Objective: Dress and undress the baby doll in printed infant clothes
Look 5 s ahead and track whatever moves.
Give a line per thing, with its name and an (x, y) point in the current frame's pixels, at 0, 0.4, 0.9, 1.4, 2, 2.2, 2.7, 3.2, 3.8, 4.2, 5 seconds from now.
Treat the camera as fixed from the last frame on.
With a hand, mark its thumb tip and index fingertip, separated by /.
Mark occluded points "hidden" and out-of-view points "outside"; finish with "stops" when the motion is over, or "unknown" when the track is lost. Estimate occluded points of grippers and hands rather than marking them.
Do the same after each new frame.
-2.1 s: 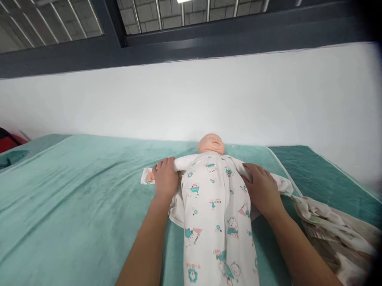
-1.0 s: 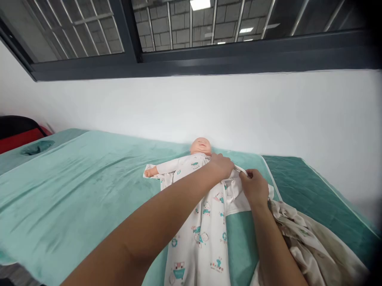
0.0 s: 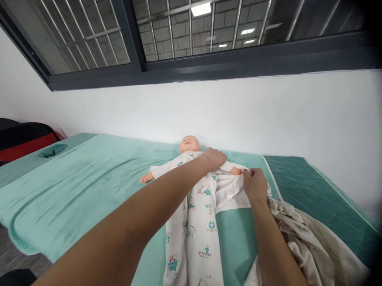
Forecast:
baby doll: (188, 160) (183, 160) (192, 169) (197, 172) stops
white pants with teal print: (194, 222) (194, 222) (194, 222) (186, 216) (189, 222) (189, 226) (187, 238) (187, 229) (189, 245) (185, 255) (183, 240)
left hand: (216, 166)/(220, 163) (213, 165)/(217, 161) (229, 175)/(230, 170) (182, 172)/(183, 165) (187, 175)/(185, 178) (185, 176)/(183, 181) (178, 178)/(178, 178) (182, 167)/(180, 167) (173, 204)/(171, 208) (172, 209)/(174, 207) (175, 196)/(176, 189)
right hand: (246, 170)/(247, 170) (246, 170)/(248, 171) (251, 171)/(251, 160) (198, 177)/(203, 163) (197, 181)/(203, 170) (196, 183)/(202, 176) (205, 191)/(218, 202) (202, 201)/(204, 188) (206, 195)/(218, 201) (206, 221)/(219, 235) (197, 217)/(207, 222)

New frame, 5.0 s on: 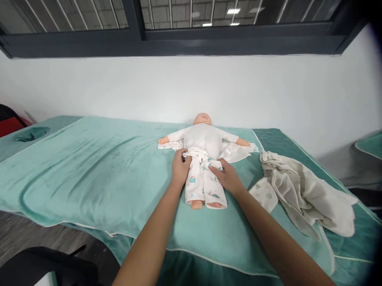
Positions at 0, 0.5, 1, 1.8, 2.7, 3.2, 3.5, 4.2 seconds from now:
white pants with teal print: (204, 180) (203, 181) (203, 184) (203, 187) (206, 208) (207, 225) (204, 205) (227, 215)
left hand: (189, 156)/(189, 151) (190, 182)/(191, 186) (189, 180)/(187, 172) (195, 198)/(192, 196) (195, 234)/(186, 222) outside unknown
right hand: (210, 166)/(218, 170) (213, 168)/(217, 169) (217, 179)/(219, 179) (213, 186)/(218, 181) (228, 232)/(233, 222) outside unknown

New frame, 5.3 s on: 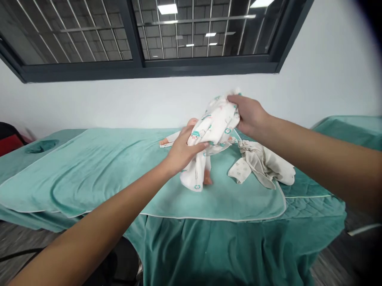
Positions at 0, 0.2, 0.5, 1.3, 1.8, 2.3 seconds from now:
baby doll: (203, 159) (203, 159) (203, 159) (193, 134) (155, 122) (141, 130)
white pants with teal print: (209, 135) (195, 147) (178, 156) (179, 177) stops
left hand: (209, 143)/(206, 132) (195, 124)/(191, 123) (178, 136)/(174, 138) (191, 134)/(195, 140) (152, 126)/(157, 132) (137, 135)/(139, 143)
right hand: (226, 101)/(225, 101) (208, 156)/(205, 155) (210, 160)/(205, 152) (194, 124)/(200, 125) (164, 118)/(170, 119) (153, 126)/(158, 125)

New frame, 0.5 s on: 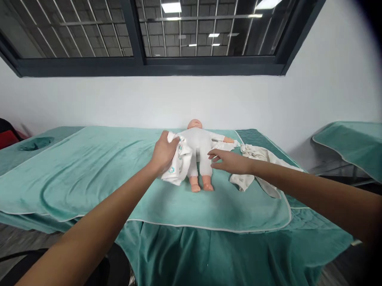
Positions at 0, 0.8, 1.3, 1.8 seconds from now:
baby doll: (197, 145) (198, 142) (159, 131) (142, 136)
white pants with teal print: (178, 159) (179, 180) stops
left hand: (179, 139)/(174, 141) (192, 136)/(196, 143) (152, 126)/(156, 133) (136, 135)/(138, 143)
right hand: (212, 165)/(207, 156) (196, 126)/(202, 126) (164, 118)/(171, 119) (153, 126)/(158, 124)

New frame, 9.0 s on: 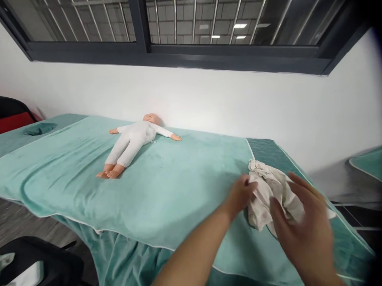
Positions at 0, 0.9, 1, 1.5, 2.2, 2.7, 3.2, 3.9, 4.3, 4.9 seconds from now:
cream baby wrap top: (275, 199) (218, 187) (219, 188) (220, 187) (195, 176) (196, 176) (197, 176) (189, 177) (191, 176) (195, 172)
small cream garment with olive print: (258, 169) (197, 166) (197, 166) (208, 174) hidden hidden hidden (216, 174) (235, 187) (239, 182)
light teal blanket: (152, 183) (152, 183) (152, 183) (152, 183) (143, 182) stops
left hand: (257, 183)/(252, 185) (173, 164)/(175, 165) (173, 164)/(175, 165) (195, 167)/(185, 156) (175, 159)/(177, 155) (177, 159)/(178, 154) (178, 159)/(179, 154) (176, 156)/(186, 153) stops

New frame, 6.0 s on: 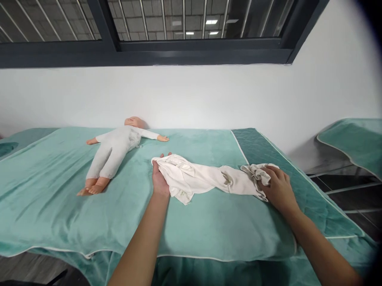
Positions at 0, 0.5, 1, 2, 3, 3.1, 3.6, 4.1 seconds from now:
cream baby wrap top: (202, 178) (203, 178) (202, 179) (178, 177) (201, 183) (197, 182) (194, 185) (190, 181)
small cream garment with olive print: (258, 177) (259, 175) (257, 172) (254, 165) stops
left hand: (155, 159)/(163, 155) (156, 159)/(166, 157) (157, 159)/(167, 157) (150, 166)/(150, 151) (142, 150)/(141, 146) (141, 154)/(140, 152) (155, 157)/(145, 158) (181, 165)/(181, 161)
right hand: (260, 179)/(261, 170) (263, 171)/(265, 173) unknown

